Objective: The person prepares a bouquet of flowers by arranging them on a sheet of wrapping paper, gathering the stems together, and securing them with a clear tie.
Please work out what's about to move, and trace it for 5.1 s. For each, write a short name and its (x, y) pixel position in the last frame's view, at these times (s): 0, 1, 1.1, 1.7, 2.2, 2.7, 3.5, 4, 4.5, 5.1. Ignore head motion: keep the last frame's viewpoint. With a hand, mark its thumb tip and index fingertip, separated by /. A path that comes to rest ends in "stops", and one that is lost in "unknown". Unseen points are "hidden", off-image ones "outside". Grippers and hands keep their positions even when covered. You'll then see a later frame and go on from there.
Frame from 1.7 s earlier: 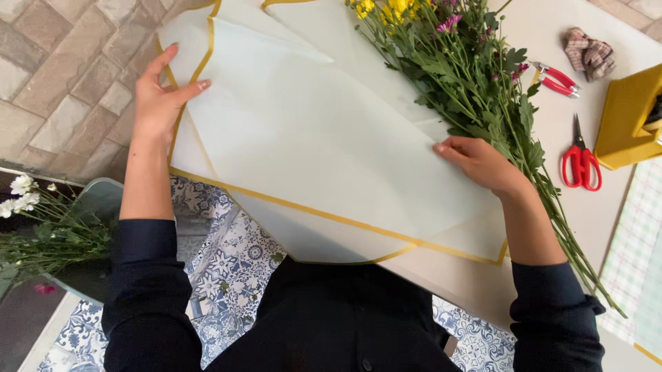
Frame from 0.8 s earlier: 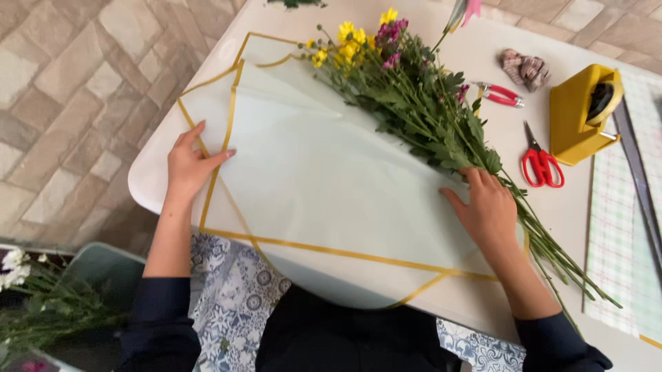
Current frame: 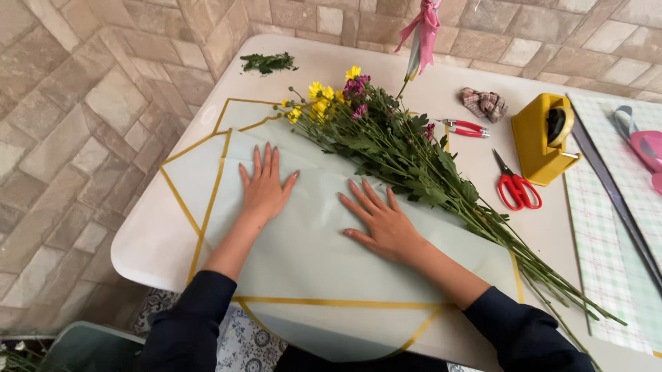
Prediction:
right hand: (343, 231)/(339, 195) (345, 233)/(338, 201) (344, 233)/(339, 201) (351, 233)/(349, 201) (353, 228)/(359, 193) (279, 175)/(270, 154) (365, 224)/(361, 195) (430, 254)/(431, 223) (434, 264)/(442, 229) (434, 266)/(439, 230)

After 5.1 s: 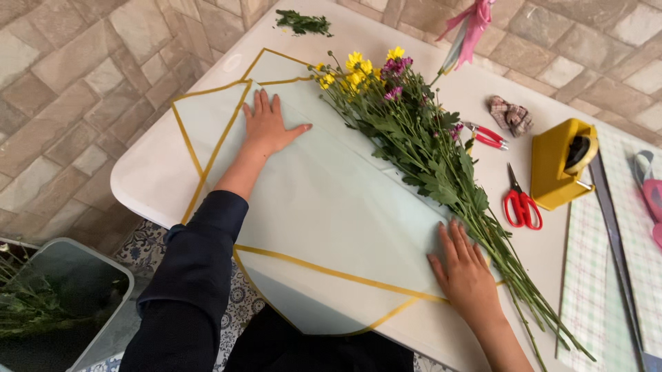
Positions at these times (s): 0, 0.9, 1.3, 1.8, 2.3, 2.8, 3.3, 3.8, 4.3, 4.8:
pale green gold-edged wrapping sheet: (316, 207) (307, 198) (292, 196) (287, 210) (297, 202) (301, 194) (302, 191) (305, 200) (312, 197) (306, 198)
left hand: (310, 125)/(274, 94) (200, 102)/(180, 100) (157, 91)/(141, 95) (154, 110)/(145, 109) (156, 102)/(152, 100) (170, 101)/(166, 95) (225, 96)/(227, 69) (266, 118)/(262, 105) (261, 90)/(269, 93) (292, 122)/(312, 108)
right hand: (430, 260)/(443, 227) (437, 225)/(440, 218) (433, 226)/(436, 213) (424, 224)/(424, 209) (432, 201)/(434, 195) (433, 208)/(430, 198) (443, 218)/(431, 204) (441, 214)/(430, 204) (450, 221)/(438, 212) (438, 225)/(428, 209)

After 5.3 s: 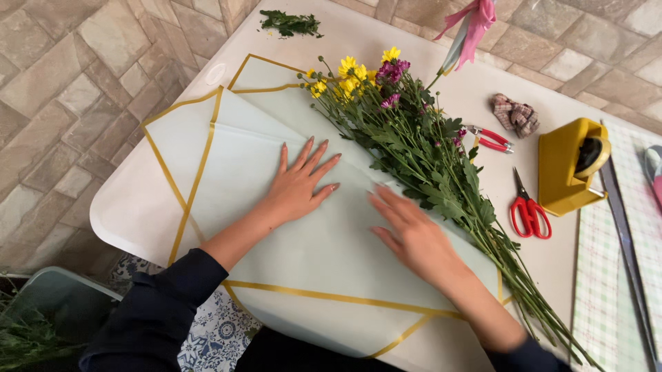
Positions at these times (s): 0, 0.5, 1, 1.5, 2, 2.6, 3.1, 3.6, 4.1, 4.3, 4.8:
pale green gold-edged wrapping sheet: (300, 222) (296, 217) (294, 216) (295, 215) (300, 214) (298, 211) (292, 217) (287, 217) (275, 199) (302, 208) (302, 208)
left hand: (335, 186)/(339, 158) (336, 188)/(340, 160) (293, 153)/(287, 127) (296, 157)/(279, 123) (303, 159)/(256, 110) (370, 198)/(363, 171) (373, 213)/(362, 175) (379, 232)/(366, 173) (371, 224)/(364, 172) (372, 222)/(375, 181) (568, 200)/(573, 189)
right hand: (376, 225)/(373, 198) (349, 224)/(358, 185) (386, 247)/(406, 208) (422, 278)/(464, 242) (424, 281)/(472, 246) (424, 282)/(471, 247) (409, 267)/(425, 224) (372, 236)/(381, 190) (377, 238)/(389, 187) (451, 222)/(454, 181) (610, 176)/(601, 182)

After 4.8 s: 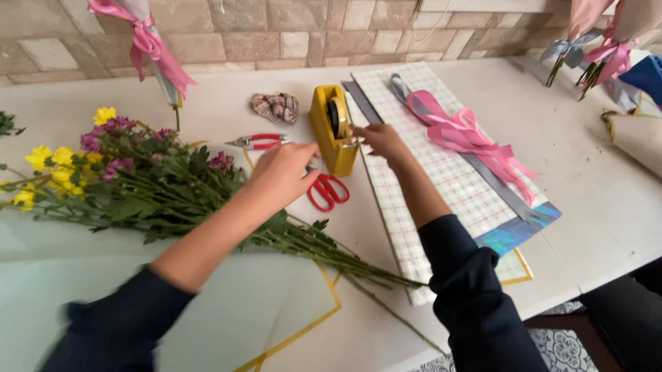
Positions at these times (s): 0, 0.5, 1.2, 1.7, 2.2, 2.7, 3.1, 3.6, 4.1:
piece of clear tape: hidden hidden (353, 148) (348, 165) (335, 167) (212, 207) (55, 266) (76, 261) (92, 262)
left hand: (315, 175)/(314, 163) (347, 152)/(340, 144) (344, 155)/(351, 130) (348, 154)/(352, 143) (329, 155)/(328, 147) (211, 220)/(205, 189) (34, 268)/(40, 247) (63, 265)/(56, 251) (84, 275)/(75, 273)
right hand: (352, 128)/(356, 133) (347, 137)/(352, 142) (355, 151)/(357, 157) (345, 177)/(346, 175) (341, 173)/(342, 178) (217, 211)/(223, 218) (69, 267)/(78, 276) (94, 267)/(96, 267) (103, 252)/(107, 256)

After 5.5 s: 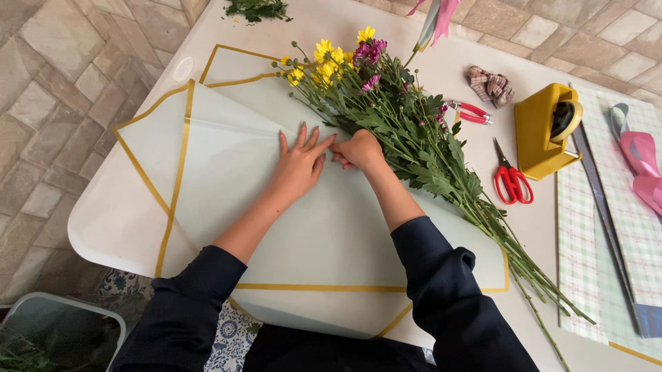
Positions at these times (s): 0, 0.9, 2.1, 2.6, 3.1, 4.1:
left hand: (321, 159)/(338, 138) (323, 156)/(325, 119) (351, 144)/(367, 122) (575, 178)/(586, 148) (574, 159)/(593, 129) (577, 157)/(593, 157)
right hand: (331, 148)/(337, 157) (342, 167)/(352, 160) (596, 140)/(611, 122) (573, 141)/(562, 148) (567, 145)/(560, 150) (552, 180)/(543, 184)

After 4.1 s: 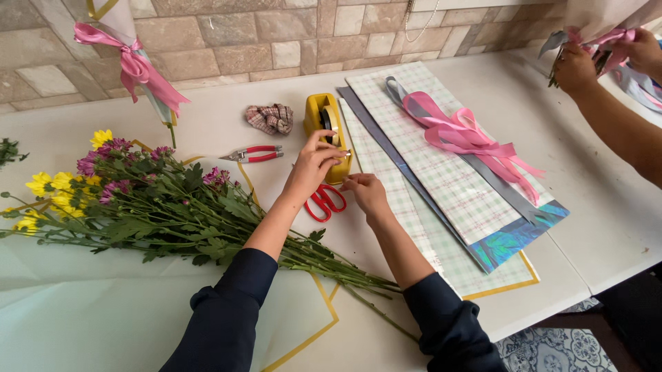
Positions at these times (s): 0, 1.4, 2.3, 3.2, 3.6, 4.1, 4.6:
pale green gold-edged wrapping sheet: (119, 320) (119, 320) (119, 320) (127, 363) (139, 353) (141, 359) (147, 355)
piece of clear tape: (344, 176) (189, 236) (23, 335) outside outside outside (44, 295)
left hand: (338, 159)/(346, 154) (178, 246)/(178, 220) (40, 348)/(19, 313) (11, 335)/(8, 312) (40, 338)/(41, 305) (34, 349)/(13, 312) (40, 332)/(16, 309)
right hand: (343, 182)/(341, 188) (196, 233)/(200, 239) (13, 338)/(34, 351) outside (15, 287)/(20, 287) outside/(11, 302) (50, 294)/(63, 286)

